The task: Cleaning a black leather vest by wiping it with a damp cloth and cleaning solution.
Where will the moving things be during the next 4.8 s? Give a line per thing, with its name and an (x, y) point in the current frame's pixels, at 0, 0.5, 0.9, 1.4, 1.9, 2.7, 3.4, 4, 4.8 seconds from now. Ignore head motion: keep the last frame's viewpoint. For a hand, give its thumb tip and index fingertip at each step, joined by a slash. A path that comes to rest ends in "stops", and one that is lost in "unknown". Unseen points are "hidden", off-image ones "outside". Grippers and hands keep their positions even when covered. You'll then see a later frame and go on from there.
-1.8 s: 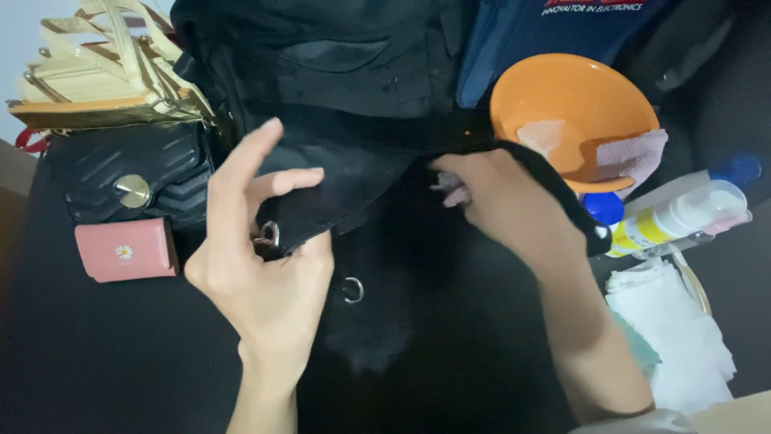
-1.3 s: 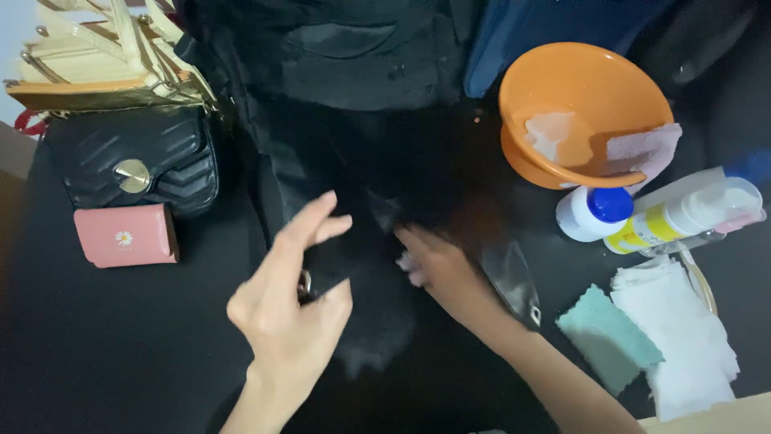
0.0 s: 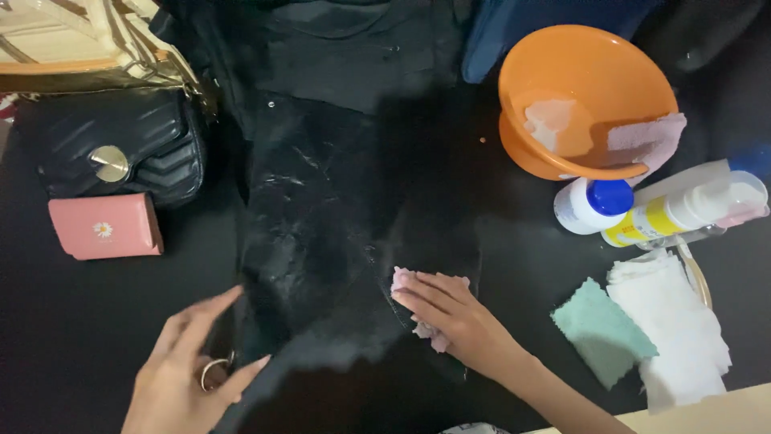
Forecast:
black leather vest: (355, 175) (350, 183) (349, 197) (359, 185) (369, 206) (384, 182) stops
pink and grey cleaning cloth: (424, 304) (426, 301) (428, 302) (428, 303) (459, 280) (348, 191) (344, 236) (321, 231) (315, 260)
black strap with metal rings: (219, 374) (218, 358) (204, 355) (181, 381) (235, 395) stops
left hand: (260, 365)/(246, 300) (224, 385)/(189, 303) (220, 326)/(225, 247) (258, 349)/(264, 296) (314, 368)/(301, 325) (349, 313)/(290, 217) (347, 310)/(276, 214) (350, 306)/(258, 226) (329, 321)/(254, 224)
right hand: (421, 328)/(396, 295) (429, 322)/(405, 288) (429, 324)/(407, 293) (433, 321)/(405, 293) (471, 293)/(441, 262) (359, 211)/(321, 175) (352, 262)/(303, 234) (329, 254)/(278, 229) (317, 290)/(276, 258)

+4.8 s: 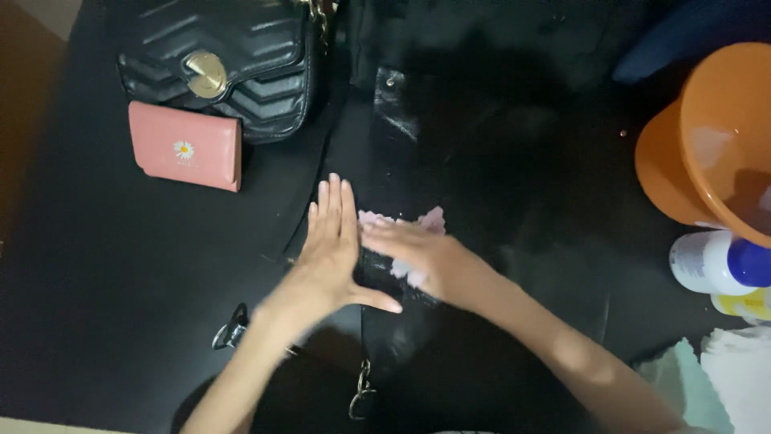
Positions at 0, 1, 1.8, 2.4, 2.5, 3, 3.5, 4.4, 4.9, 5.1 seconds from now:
pink and grey cleaning cloth: (405, 241) (402, 301) (395, 325) (458, 254) (453, 251) (441, 310) (495, 242) (405, 123) (418, 107) (465, 116)
left hand: (402, 308)/(347, 184) (376, 226)/(364, 165) (374, 231)/(381, 185) (416, 241)/(420, 218) (428, 232)/(429, 224) (447, 236)/(441, 233) (433, 250)/(461, 207) (413, 248)/(382, 180) stops
right hand: (398, 273)/(365, 228) (405, 332)/(365, 321) (423, 365)/(366, 339) (481, 231)/(443, 212) (480, 235)/(445, 208) (469, 331)/(424, 299) (471, 272)/(499, 279) (395, 145)/(397, 152) (407, 134)/(406, 128) (455, 146)/(459, 122)

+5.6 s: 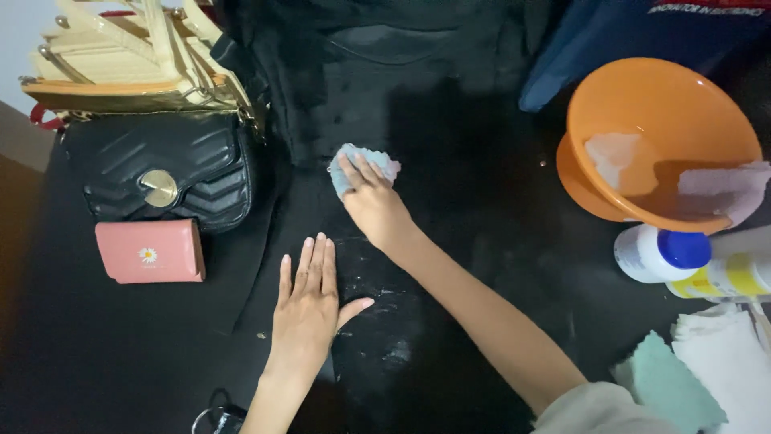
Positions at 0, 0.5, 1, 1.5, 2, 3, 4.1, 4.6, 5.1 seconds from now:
pink and grey cleaning cloth: (361, 170) (439, 174) (503, 174) (525, 195) (368, 170) (361, 239) (362, 286) (379, 400) (359, 298)
left hand: (371, 301)/(330, 241) (371, 302)/(331, 240) (371, 304)/(332, 241) (368, 306)/(331, 242) (369, 304)/(333, 242) (365, 360)/(302, 230) (318, 296)/(291, 230) (306, 294)/(285, 228) (309, 288)/(289, 233)
right hand: (357, 201)/(343, 186) (423, 204)/(431, 159) (490, 198)/(490, 154) (501, 191)/(523, 176) (353, 201)/(351, 192) (363, 266)/(367, 273) (375, 269)/(352, 253) (400, 423)/(366, 419) (374, 312)/(355, 303)

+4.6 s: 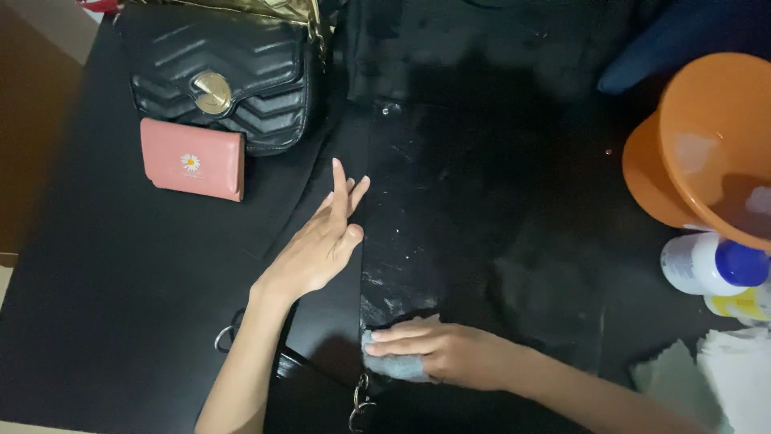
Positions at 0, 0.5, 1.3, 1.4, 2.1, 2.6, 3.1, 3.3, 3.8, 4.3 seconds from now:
pink and grey cleaning cloth: (400, 352) (393, 251) (400, 305) (401, 355) (403, 300) (411, 253) (414, 285) (423, 221) (419, 312) (410, 380)
left hand: (359, 231)/(340, 161) (363, 226)/(340, 168) (366, 228)/(342, 170) (362, 228)/(345, 165) (368, 230)/(346, 167) (369, 222)/(346, 175) (370, 222)/(348, 174) stops
right hand: (418, 378)/(385, 368) (405, 268)/(388, 255) (419, 316)/(398, 311) (420, 370)/(400, 377) (429, 319)/(402, 320) (430, 282)/(420, 268) (443, 306)/(403, 278) (446, 256)/(431, 244) (440, 311)/(417, 313) (434, 402)/(400, 383)

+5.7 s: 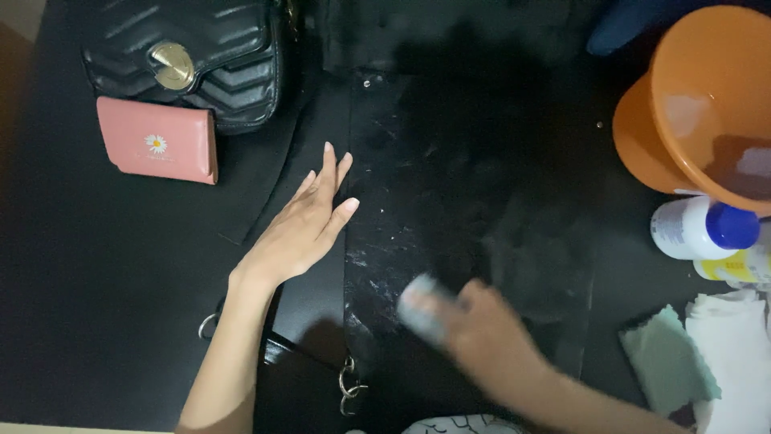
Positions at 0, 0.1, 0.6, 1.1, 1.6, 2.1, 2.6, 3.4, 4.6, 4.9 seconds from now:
pink and grey cleaning cloth: (428, 311) (467, 255) (442, 256) (421, 259) (404, 222) (390, 227) (379, 104) (377, 89) (386, 241) (389, 228)
left hand: (355, 202)/(336, 147) (356, 202)/(336, 146) (368, 225)/(345, 151) (366, 225)/(346, 153) (369, 243)/(347, 156) (366, 281)/(350, 159) (368, 277)/(345, 159) (368, 272)/(342, 158) (365, 298)/(341, 156) (366, 297)/(351, 163)
right hand: (455, 343)/(420, 305) (482, 300)/(460, 262) (467, 291)/(440, 269) (443, 305)/(421, 272) (412, 251)/(396, 215) (391, 252)/(394, 250) (385, 133)/(388, 129) (380, 117)/(381, 107) (402, 271)/(404, 265) (408, 259)/(410, 251)

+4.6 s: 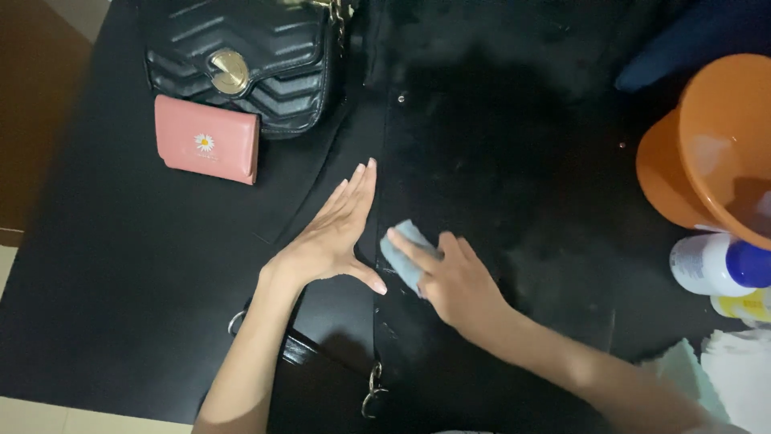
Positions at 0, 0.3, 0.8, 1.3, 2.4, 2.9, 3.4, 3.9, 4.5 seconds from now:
pink and grey cleaning cloth: (410, 254) (413, 241) (403, 307) (397, 323) (413, 327) (418, 107) (439, 290) (416, 109) (452, 304)
left hand: (388, 308)/(375, 169) (389, 307)/(383, 176) (378, 223)/(385, 178) (379, 222)/(384, 175) (394, 229)/(384, 180) (397, 236)/(383, 178) (396, 230)/(386, 173) (398, 227)/(385, 175) (400, 224)/(386, 174)
right hand: (423, 285)/(425, 279) (430, 273)/(432, 266) (421, 314)/(376, 304) (409, 332)/(388, 322) (433, 341)/(428, 328) (427, 127)/(425, 118) (451, 319)/(455, 317) (420, 134)/(423, 128) (466, 339)/(473, 332)

